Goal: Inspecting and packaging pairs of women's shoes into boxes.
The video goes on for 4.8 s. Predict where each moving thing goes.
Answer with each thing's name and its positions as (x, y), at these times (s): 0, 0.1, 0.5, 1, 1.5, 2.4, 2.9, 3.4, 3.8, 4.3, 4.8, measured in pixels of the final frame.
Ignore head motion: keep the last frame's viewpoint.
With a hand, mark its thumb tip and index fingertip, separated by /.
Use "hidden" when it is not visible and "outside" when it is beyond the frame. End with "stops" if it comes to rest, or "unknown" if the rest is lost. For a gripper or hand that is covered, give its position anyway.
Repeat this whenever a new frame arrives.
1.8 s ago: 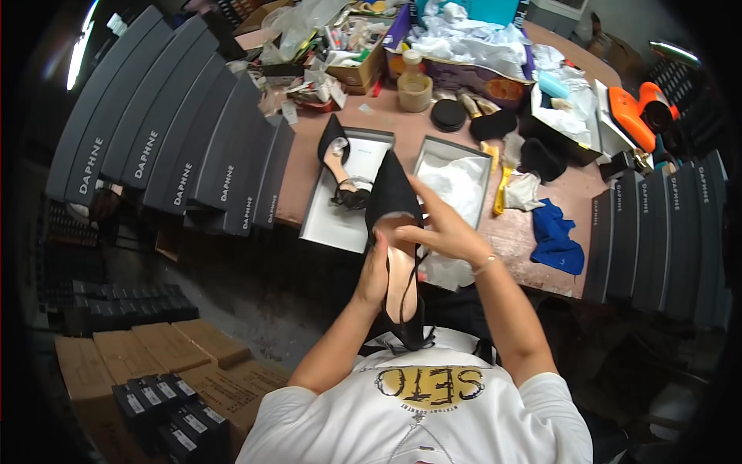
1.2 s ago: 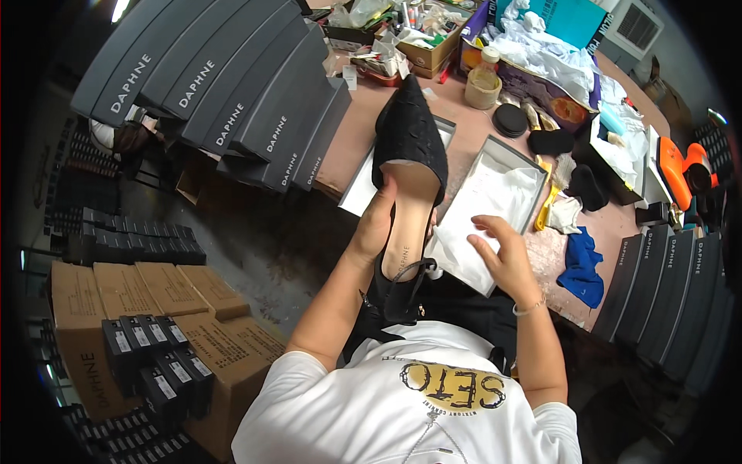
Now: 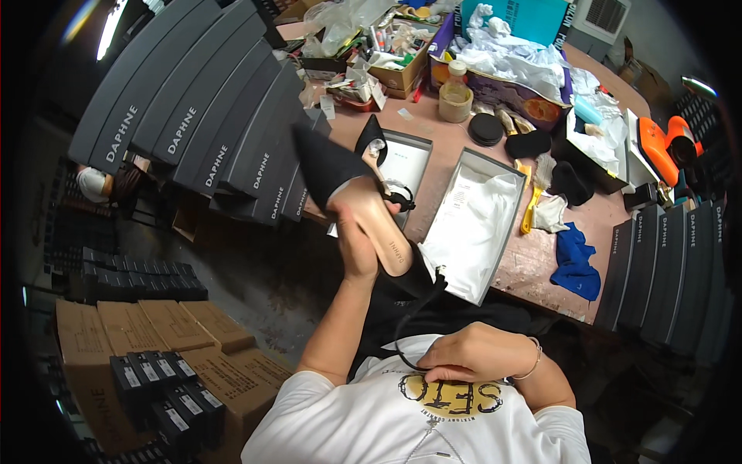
black pointed high-heel shoe: (365, 209) (353, 218) (366, 248) (375, 270) (388, 241) (357, 320) (347, 257) (354, 305) (405, 236) (457, 226) (462, 217)
black pointed high-heel shoe: (376, 151) (376, 151) (376, 151) (376, 151) (376, 151) (376, 151) (376, 151) (376, 151) (376, 151) (376, 167) (467, 186)
black oval sponge: (562, 182) (562, 182) (562, 182) (562, 182) (489, 204) (371, 262) (386, 267) (401, 322) (432, 260) (483, 226) (470, 224)
left hand: (328, 206)/(375, 191) (318, 214)/(366, 190) (349, 290)/(348, 242) (399, 237)/(427, 239) (383, 224)/(403, 219) (345, 244)/(368, 249) (352, 240)/(379, 240) (363, 245)/(387, 250) (402, 242)/(426, 244) (375, 180)/(376, 178) (404, 201)/(411, 181)
right hand: (433, 358)/(437, 347) (451, 324)/(455, 299) (435, 265)/(426, 241) (526, 200)/(536, 178) (507, 227)/(499, 203) (381, 292)/(368, 280) (404, 289)/(398, 263) (419, 315)/(404, 312) (431, 288)/(443, 244) (476, 241)/(489, 213) (460, 191)/(454, 177)

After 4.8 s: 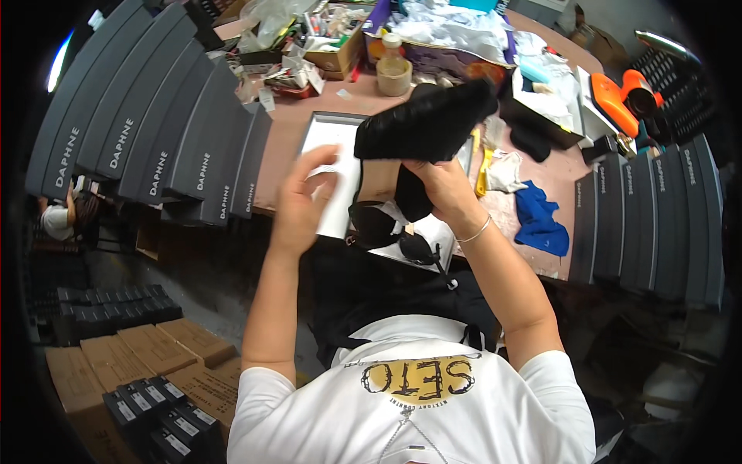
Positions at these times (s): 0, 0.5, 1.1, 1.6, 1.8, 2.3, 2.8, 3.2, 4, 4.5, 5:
black pointed high-heel shoe: (400, 151) (339, 284) (313, 226) (367, 259) (304, 237) (305, 245) (361, 253) (349, 268) (390, 206) (355, 244) (334, 240)
black oval sponge: (413, 191) (355, 224) (418, 268) (406, 266) (402, 265) (416, 251) hidden hidden (399, 261) (424, 163) (439, 97)
left hand: (340, 179)/(346, 158) (363, 245)/(366, 229) (307, 226)/(329, 224) (320, 229)/(338, 224) (320, 240)/(340, 235) (317, 251)/(332, 245) (309, 235)/(334, 239) (310, 231)/(334, 236) (328, 230)/(337, 228) (316, 251)/(365, 228) (351, 255)/(371, 263)
right hand: (397, 159)/(389, 146) (346, 253)/(328, 238) (414, 288)/(411, 254) (372, 309)/(365, 272) (397, 282)/(395, 258) (414, 260)/(413, 241) (351, 280)/(340, 268) (362, 281)/(354, 276) (399, 256)/(391, 233) (374, 272)/(360, 265) (441, 99)/(446, 81)

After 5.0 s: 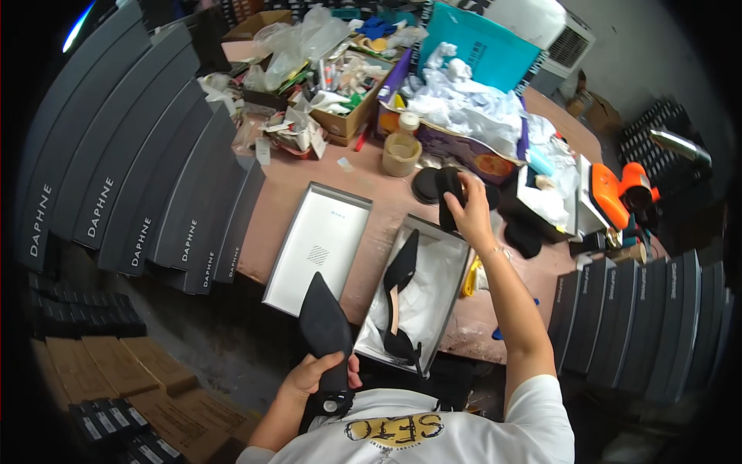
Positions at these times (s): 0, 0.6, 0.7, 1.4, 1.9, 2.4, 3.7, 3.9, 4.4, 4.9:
black pointed high-heel shoe: (398, 296) (398, 296) (398, 296) (398, 296) (398, 296) (410, 306) (381, 362) (396, 380) (380, 389) (345, 375)
black pointed high-heel shoe: (327, 342) (358, 357) (373, 366) (333, 365) (336, 355) (326, 270) stops
black oval sponge: (450, 195) (384, 277) (368, 296) (376, 296) (381, 297) (459, 313) (396, 300) (383, 296) hidden hidden
left hand: (339, 349)/(357, 356) (387, 386)/(384, 382) (390, 394)/(386, 386) (296, 367)/(348, 355) (305, 354)/(357, 356) (406, 303)/(385, 265) (382, 358)/(385, 372) (392, 373)/(389, 396) (375, 373)/(387, 391) (326, 371)/(367, 366)
right hand: (451, 196)/(460, 177) (368, 340)/(364, 336) (366, 334)/(368, 329) (350, 404)/(338, 398) (390, 321)/(388, 310) (467, 323)/(471, 306) (403, 370)/(401, 359) (381, 332)/(390, 328) (371, 350)/(381, 347) (360, 413)/(358, 410)

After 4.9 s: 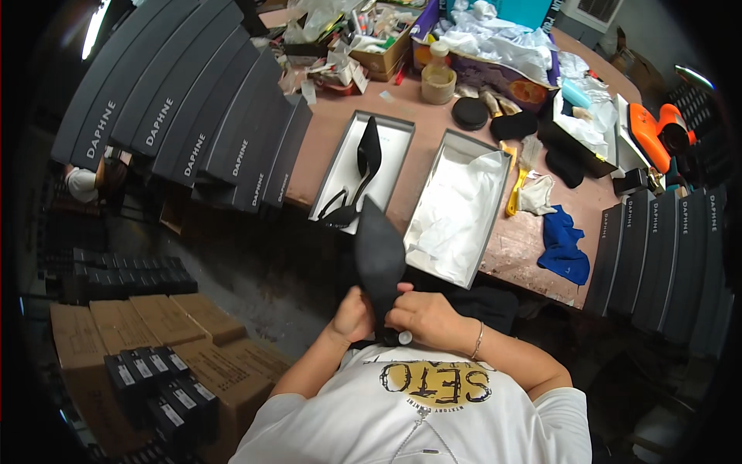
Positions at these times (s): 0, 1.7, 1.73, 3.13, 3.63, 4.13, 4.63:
black pointed high-heel shoe: (380, 267) (391, 185) (384, 192) (492, 217) (548, 242) (539, 247) (518, 296)
white translucent shoe bag: (461, 211) (461, 211) (461, 211) (461, 211) (461, 211) (473, 216) (508, 185)
left hand: (365, 277)/(407, 279) (366, 249)/(384, 207) (371, 257)/(382, 212) (428, 224)/(431, 194) (461, 141)/(460, 137) (438, 199)/(449, 187) (504, 230)/(524, 213)
right hand: (397, 326)/(394, 322) (438, 256)/(428, 237) (432, 259)/(433, 235) (470, 290)/(485, 237) (519, 289)/(528, 253) (513, 298)/(520, 253) (536, 327)/(509, 271)

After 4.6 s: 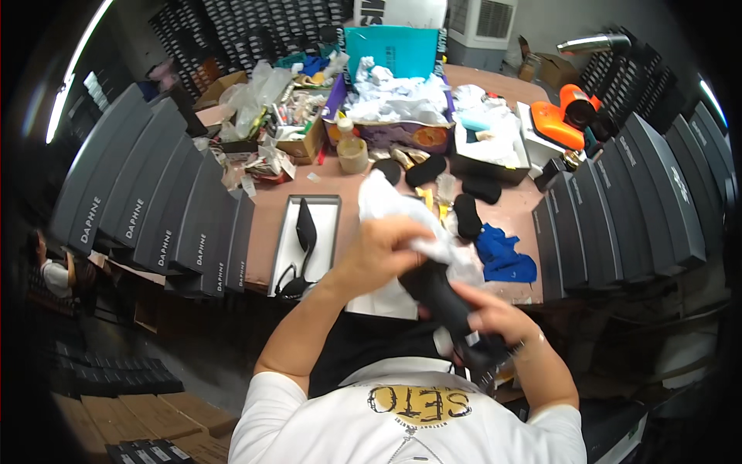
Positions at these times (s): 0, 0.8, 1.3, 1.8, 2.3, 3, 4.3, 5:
black pointed high-heel shoe: (446, 304) (459, 306) (471, 276) (508, 272) hidden hidden hidden hidden
white translucent shoe bag: (397, 218) (436, 238) (466, 255) (507, 269) (511, 250) stops
white translucent shoe bag: (383, 302) (383, 302) (383, 302) (383, 302) (379, 241) (377, 255) (312, 332) (270, 353)
left hand: (417, 256)/(429, 237) (444, 291)/(463, 271) (457, 333)/(473, 318) (470, 346)/(483, 334) (377, 284)/(389, 272) (371, 261)/(360, 234) (283, 344)/(280, 335) (262, 353)/(261, 343)
right hand: (473, 324)/(438, 289) (467, 284)/(446, 275) (470, 271)/(459, 261) (513, 260)/(503, 256) (496, 308)/(498, 289) (394, 236)/(389, 237) (340, 331)/(331, 327) (312, 292)/(314, 256)

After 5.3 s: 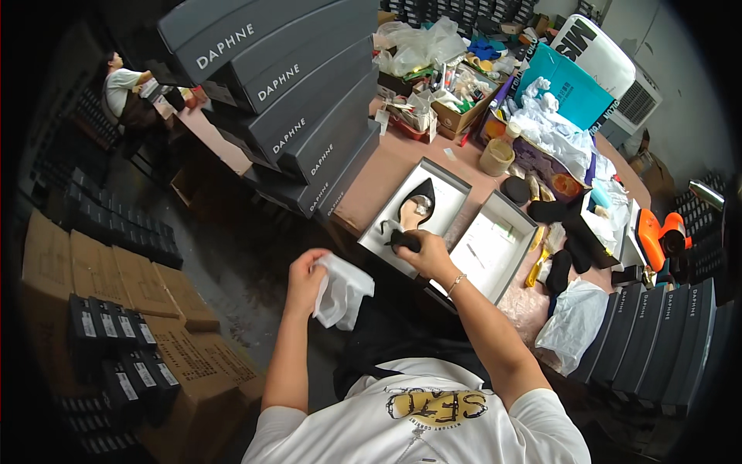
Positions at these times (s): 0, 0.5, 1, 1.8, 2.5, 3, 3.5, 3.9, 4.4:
black pointed high-heel shoe: (412, 217) (498, 295) (487, 296) (530, 296) (534, 300) (517, 283) (532, 306) hidden hidden
white translucent shoe bag: (341, 290) (418, 202) (498, 197) (523, 217) (546, 285) (530, 274) (549, 301) (544, 319) (569, 330)
open gray shoebox: (487, 253) (487, 253) (487, 253) (487, 253) (487, 253) (487, 253) (487, 253) (469, 254) (487, 266)
left hand: (325, 265)/(330, 254) (434, 164)/(435, 151) (471, 213)/(472, 206) (540, 249)/(538, 244) (538, 359)/(562, 352) (484, 280)/(490, 278) (485, 353)/(515, 313) (428, 315)/(432, 304) (482, 278)/(505, 271)
right hand: (402, 247)/(409, 232) (586, 357)/(549, 355) (547, 339)/(526, 315) (571, 320)/(549, 305) (542, 296)/(534, 278) (499, 304)/(497, 286) (540, 309)/(527, 292) (533, 335)/(529, 316) (564, 354)/(561, 333)

